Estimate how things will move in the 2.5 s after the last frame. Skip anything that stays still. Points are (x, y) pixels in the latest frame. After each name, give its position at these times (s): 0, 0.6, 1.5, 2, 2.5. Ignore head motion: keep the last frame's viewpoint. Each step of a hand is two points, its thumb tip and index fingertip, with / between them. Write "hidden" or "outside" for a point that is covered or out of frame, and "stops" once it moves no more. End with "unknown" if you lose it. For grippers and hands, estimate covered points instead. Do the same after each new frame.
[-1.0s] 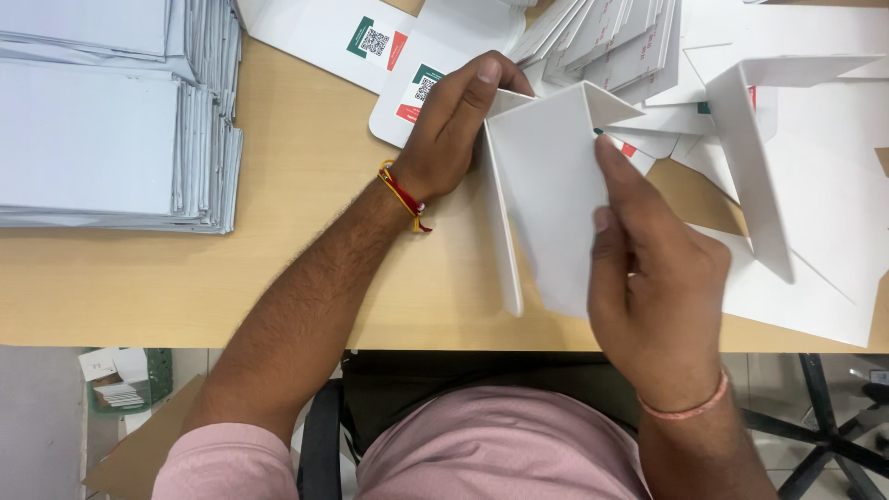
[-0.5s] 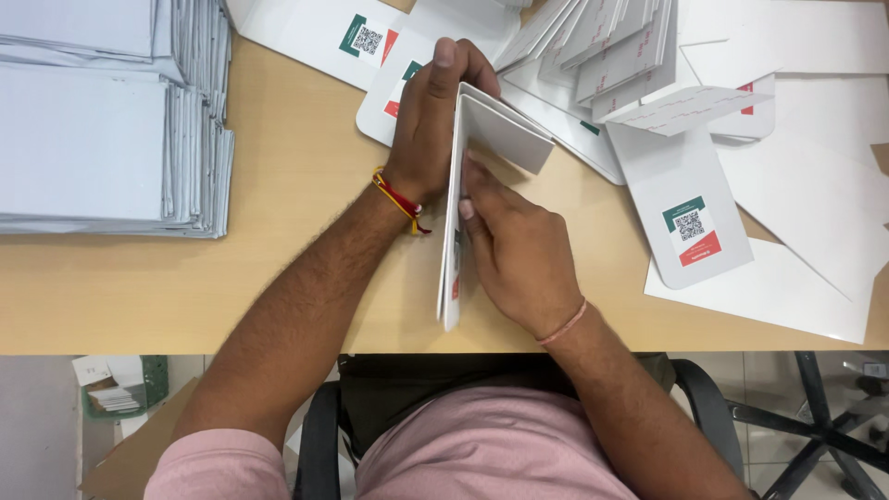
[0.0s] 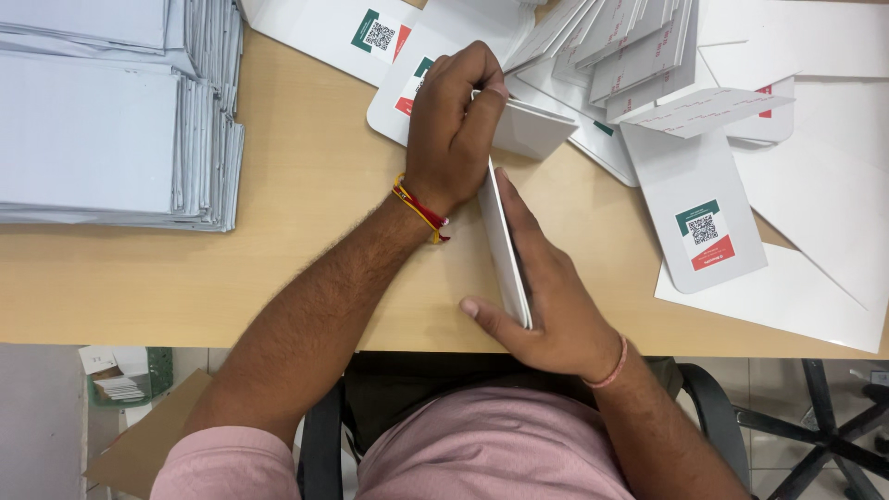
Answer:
bunch of folded white card stands: (503, 229) (495, 201) (494, 202) (507, 201) (506, 198)
folded white QR card stand: (692, 190) (692, 190) (745, 143) (548, 186) hidden
left hand: (493, 89)/(488, 98) (503, 82)/(504, 97) (495, 62)/(512, 87) (486, 47)/(518, 82) (495, 63)/(524, 76)
right hand: (469, 312)/(500, 174) (486, 321)/(514, 205) (772, 189)/(769, 158) (587, 237)/(605, 168) (456, 250)/(511, 137)

